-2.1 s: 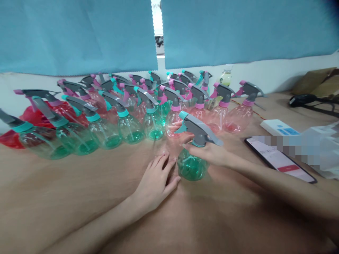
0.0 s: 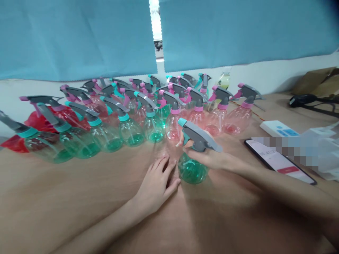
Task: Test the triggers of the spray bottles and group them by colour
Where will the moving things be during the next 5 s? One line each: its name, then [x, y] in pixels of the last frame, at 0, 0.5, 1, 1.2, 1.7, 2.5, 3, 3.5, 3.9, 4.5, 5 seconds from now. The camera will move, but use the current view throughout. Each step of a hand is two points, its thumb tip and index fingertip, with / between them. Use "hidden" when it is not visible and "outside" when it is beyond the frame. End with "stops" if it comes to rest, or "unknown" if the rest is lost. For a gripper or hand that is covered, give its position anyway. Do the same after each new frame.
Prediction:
green spray bottle with grey and teal trigger: [194, 159] [192, 158] [192, 158] [193, 159] [180, 164] [27, 220] outside [19, 160] [21, 160] [9, 156] [9, 156]
green spray bottle with grey and teal trigger: [42, 143] [42, 143] [42, 143] [42, 143] [42, 143] [42, 143] [42, 143] [48, 153] [51, 152] [43, 190] [106, 208]
left hand: [178, 179]/[177, 164] [178, 180]/[176, 163] [177, 179]/[176, 164] [177, 180]/[176, 163] [175, 189]/[171, 162] [63, 220]/[32, 197] [11, 189]/outside [34, 162]/[3, 156] [37, 161]/[5, 155] [43, 211]/[19, 189] [120, 229]/[101, 193]
right hand: [185, 150]/[185, 147] [186, 151]/[173, 136] [186, 151]/[173, 132] [185, 151]/[173, 131] [172, 156]/[163, 133] outside outside/[35, 147] [6, 167]/[43, 147] [5, 166]/[46, 144] outside/[41, 184] [68, 252]/[81, 194]

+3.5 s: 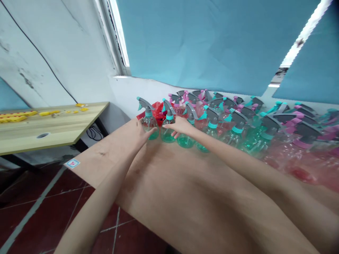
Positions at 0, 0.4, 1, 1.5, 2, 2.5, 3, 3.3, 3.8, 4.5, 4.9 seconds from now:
green spray bottle with grey and teal trigger: [169, 126] [169, 126] [177, 151] [241, 193] [335, 217] outside outside outside outside outside outside
left hand: [156, 129]/[145, 118] [157, 129]/[146, 118] [180, 166]/[170, 143] [248, 220]/[232, 178] outside/[315, 193] [287, 208]/[287, 176] [281, 213]/[280, 180] [281, 214]/[279, 182] [280, 215]/[272, 185] [283, 216]/[275, 186] [284, 216]/[274, 186]
right hand: [160, 126]/[168, 121] [158, 125]/[168, 120] [168, 156]/[177, 146] [257, 213]/[242, 172] outside/[334, 173] outside outside outside outside/[338, 167] outside outside

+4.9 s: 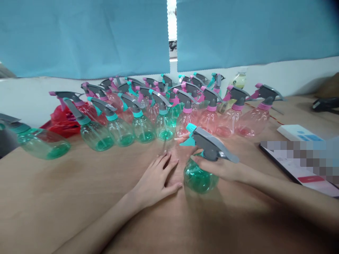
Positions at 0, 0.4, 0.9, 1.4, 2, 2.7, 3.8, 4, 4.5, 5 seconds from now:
right hand: [195, 159]/[192, 157] [196, 160]/[192, 158] [196, 159]/[193, 159] [197, 160]/[195, 160] [200, 160]/[195, 154] [195, 158]/[187, 158] [196, 159]/[179, 141] [197, 159]/[178, 141] [197, 159]/[184, 147] [197, 160]/[183, 146]

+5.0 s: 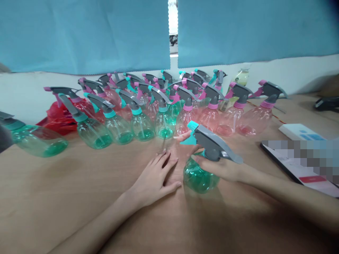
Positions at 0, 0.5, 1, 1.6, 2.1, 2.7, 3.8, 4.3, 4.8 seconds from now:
right hand: [198, 160]/[183, 145] [201, 158]/[194, 152] [199, 157]/[194, 149] [196, 158]/[180, 139] [195, 157]/[180, 138] [191, 159]/[180, 133] [195, 158]/[180, 138] [197, 158]/[181, 141] unknown

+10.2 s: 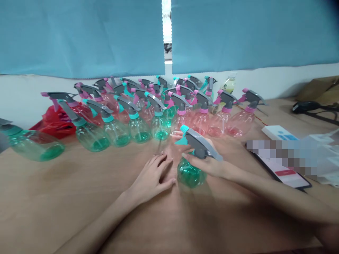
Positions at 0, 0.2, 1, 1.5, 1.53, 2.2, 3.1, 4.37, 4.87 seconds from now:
green spray bottle with grey and teal trigger: [194, 164] [185, 165] [59, 172] [60, 151] [60, 151] [61, 145] [60, 140] stops
green spray bottle with grey and teal trigger: [88, 132] [88, 132] [88, 132] [88, 139] [88, 139] [93, 141] [148, 172] [200, 156] [201, 157]
left hand: [175, 181]/[174, 161] [175, 188]/[174, 162] [79, 173]/[64, 161] [68, 154]/[52, 146] [67, 154]/[51, 145] [67, 148]/[51, 139] [153, 194]/[142, 160] [184, 175]/[182, 155] [183, 171]/[181, 157]
right hand: [184, 156]/[177, 143] [177, 155]/[172, 147] [42, 180]/[56, 150] [72, 145]/[88, 127] [72, 145]/[89, 127] [75, 146]/[91, 132] [135, 183]/[137, 156] [197, 148]/[185, 137] [195, 146]/[192, 138]

